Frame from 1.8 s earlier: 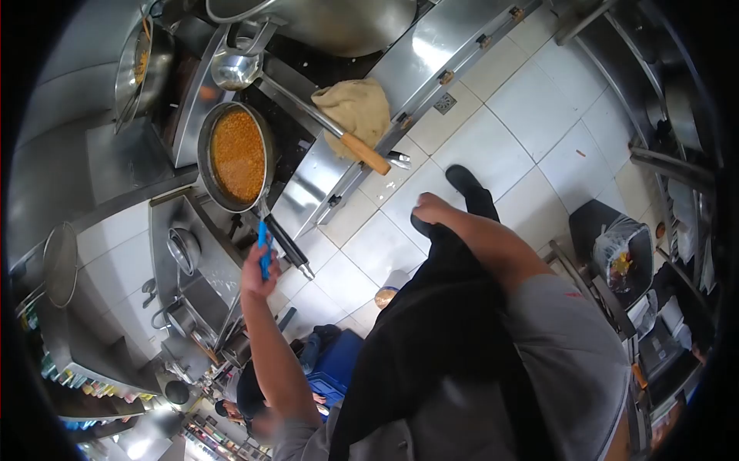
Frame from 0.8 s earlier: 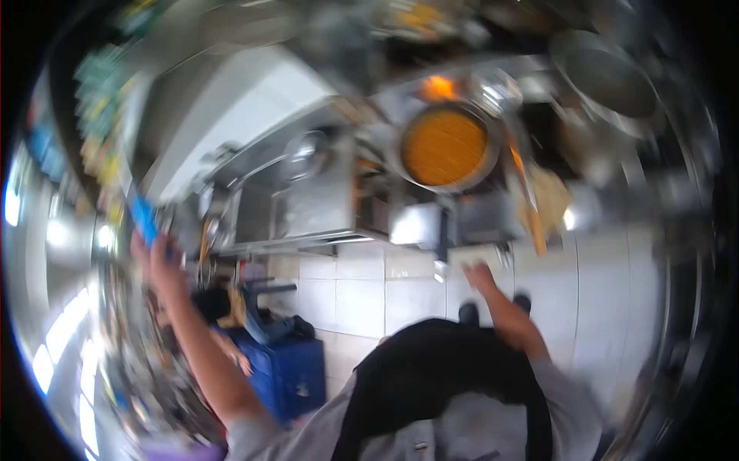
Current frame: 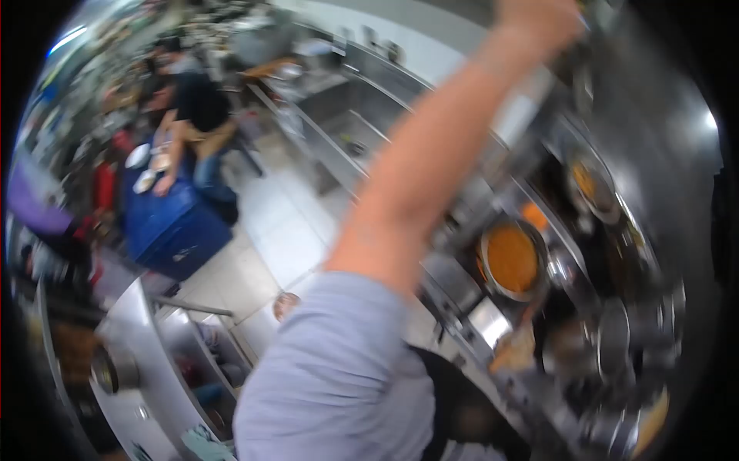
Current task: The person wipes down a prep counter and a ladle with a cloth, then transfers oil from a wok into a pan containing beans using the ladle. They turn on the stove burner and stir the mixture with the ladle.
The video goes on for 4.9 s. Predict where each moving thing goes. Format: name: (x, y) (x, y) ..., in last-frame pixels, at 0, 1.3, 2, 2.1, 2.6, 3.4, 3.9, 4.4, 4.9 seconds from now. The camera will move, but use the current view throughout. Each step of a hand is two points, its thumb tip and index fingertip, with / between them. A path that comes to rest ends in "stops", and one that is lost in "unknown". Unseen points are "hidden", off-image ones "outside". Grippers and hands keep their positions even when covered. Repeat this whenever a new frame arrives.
steel ladle with wooden handle: (540, 305) (561, 323) (534, 322) (529, 324) (505, 324) (524, 298) (539, 295) (524, 314) (531, 316)
left hand: (559, 13)/(551, 4) (446, 311)/(437, 305) (444, 307)/(439, 310) (448, 313)/(446, 322) (481, 314)/(472, 322) (480, 320)/(472, 327) (480, 315)/(471, 322) (483, 310)/(475, 319) (486, 315)/(479, 327)
right hand: (440, 379)/(439, 382) (527, 367)/(530, 361) (504, 374)/(507, 370) (501, 379)/(505, 376) (499, 386)/(506, 380) (528, 353)/(530, 347) (539, 351)/(542, 344) (519, 352)/(519, 352) (516, 363)/(518, 362)

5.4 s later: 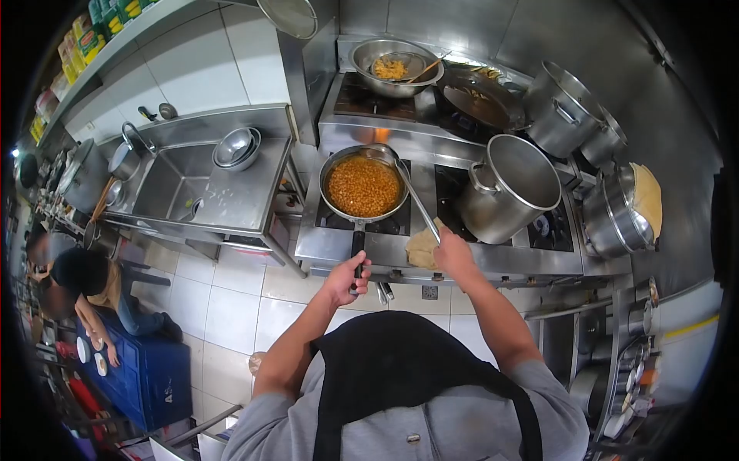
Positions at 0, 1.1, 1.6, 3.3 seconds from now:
steel ladle with wooden handle: (413, 195) (409, 236) (391, 238) (400, 215)
left hand: (361, 250)/(368, 263) (314, 323)/(310, 330) (294, 343)/(293, 348) outside
right hand: (443, 248)/(443, 239) (431, 295)/(437, 291) (432, 296)/(435, 288) (424, 257)/(427, 254)

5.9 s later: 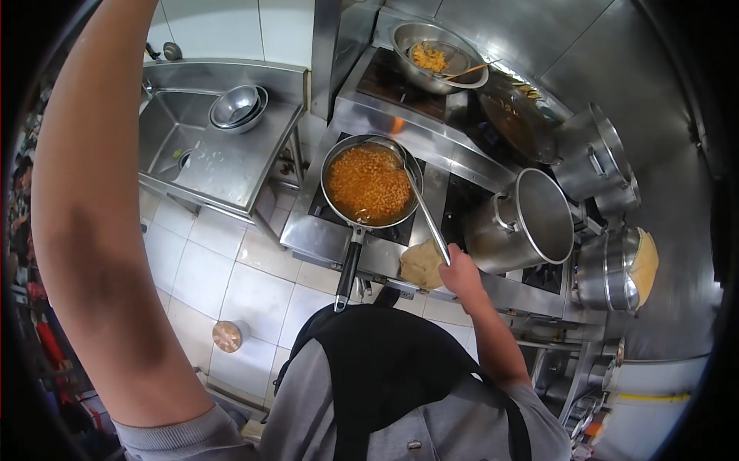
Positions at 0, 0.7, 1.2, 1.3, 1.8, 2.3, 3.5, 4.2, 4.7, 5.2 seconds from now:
steel ladle with wooden handle: hidden hidden (440, 232) (444, 228) (442, 230) (447, 228) (415, 262) (404, 256) (405, 225) (413, 217)
beige cloth: (421, 264) (421, 264) (421, 264) (421, 264) (319, 231) (440, 277) (428, 272) stops

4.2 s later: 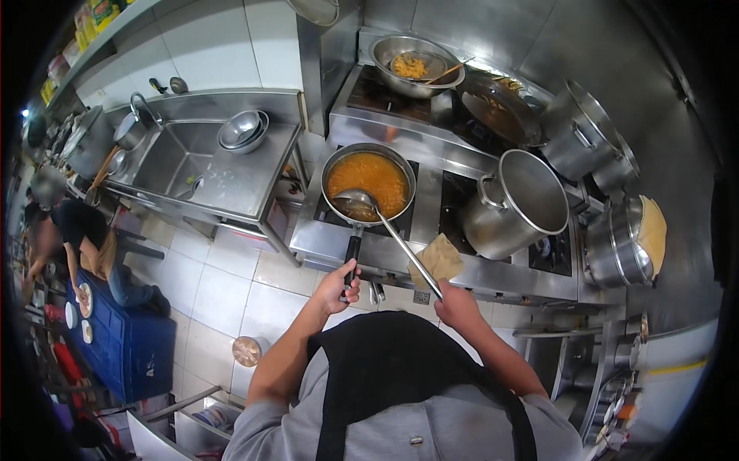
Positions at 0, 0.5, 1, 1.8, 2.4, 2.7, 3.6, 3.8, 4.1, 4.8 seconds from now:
steel ladle with wooden handle: (400, 242) (398, 215) (405, 207) (407, 222) (406, 239) (408, 245) (393, 212) (408, 219) (413, 199) (408, 229)
left hand: (352, 259)/(357, 273) (351, 261)/(357, 273) (349, 296)/(363, 303) (358, 306)/(366, 306) (360, 304)/(366, 306) (359, 310)/(361, 310) (280, 362)/(281, 367) (292, 357)/(292, 360) (298, 361)/(296, 363) (301, 364)/(297, 368)
right hand: (439, 301)/(444, 292) (436, 264)/(435, 255) (437, 253)/(441, 244) (427, 268)/(427, 263) (428, 292)/(432, 293) (436, 308)/(440, 301) (432, 263)/(432, 254) (432, 257)/(433, 246) (441, 246)/(445, 236) (423, 272)/(423, 271)

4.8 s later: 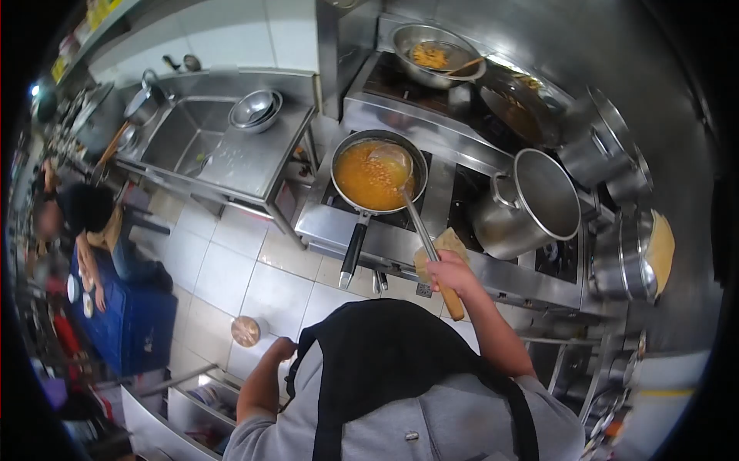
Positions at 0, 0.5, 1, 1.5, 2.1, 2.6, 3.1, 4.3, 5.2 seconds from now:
steel ladle with wooden handle: (417, 220) (419, 238) (405, 240) (407, 211) (421, 200) (413, 229) (420, 236) (414, 224) (411, 244)
left hand: (298, 349)/(293, 352) (334, 308)/(334, 309) (348, 252)/(363, 264) (347, 257)/(361, 268) (332, 271)/(356, 284) (338, 268)/(358, 283) (341, 270)/(358, 285) (343, 301)/(342, 303) (352, 301)/(348, 299)
right hand: (429, 266)/(428, 265) (434, 299)/(439, 293) (438, 306)/(442, 297) (438, 267)/(439, 259) (439, 251)/(444, 242) (424, 264)/(425, 264) (431, 291)/(433, 287) (428, 268)/(429, 268) (446, 314)/(450, 306)

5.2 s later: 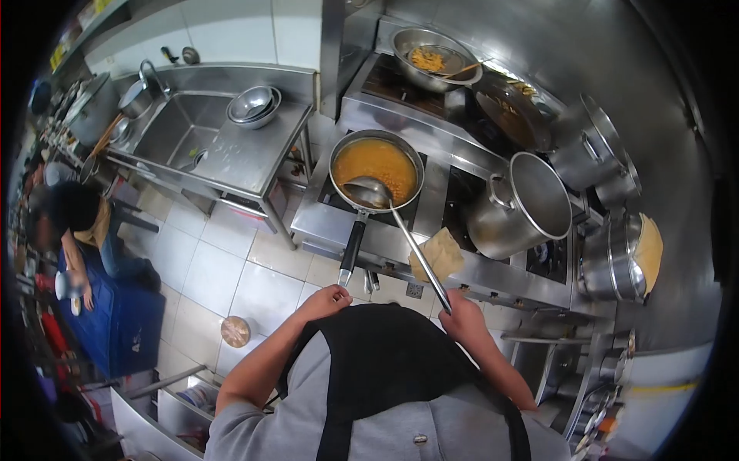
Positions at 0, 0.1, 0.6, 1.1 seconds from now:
steel ladle with wooden handle: (411, 242) (408, 242) (404, 212) (406, 200)
left hand: (351, 298)/(346, 297) (350, 302)/(344, 300) (261, 170)/(264, 164) outside
right hand: (446, 310)/(450, 303) (444, 305)/(449, 298) (436, 276)/(440, 266) (432, 257)/(435, 249)

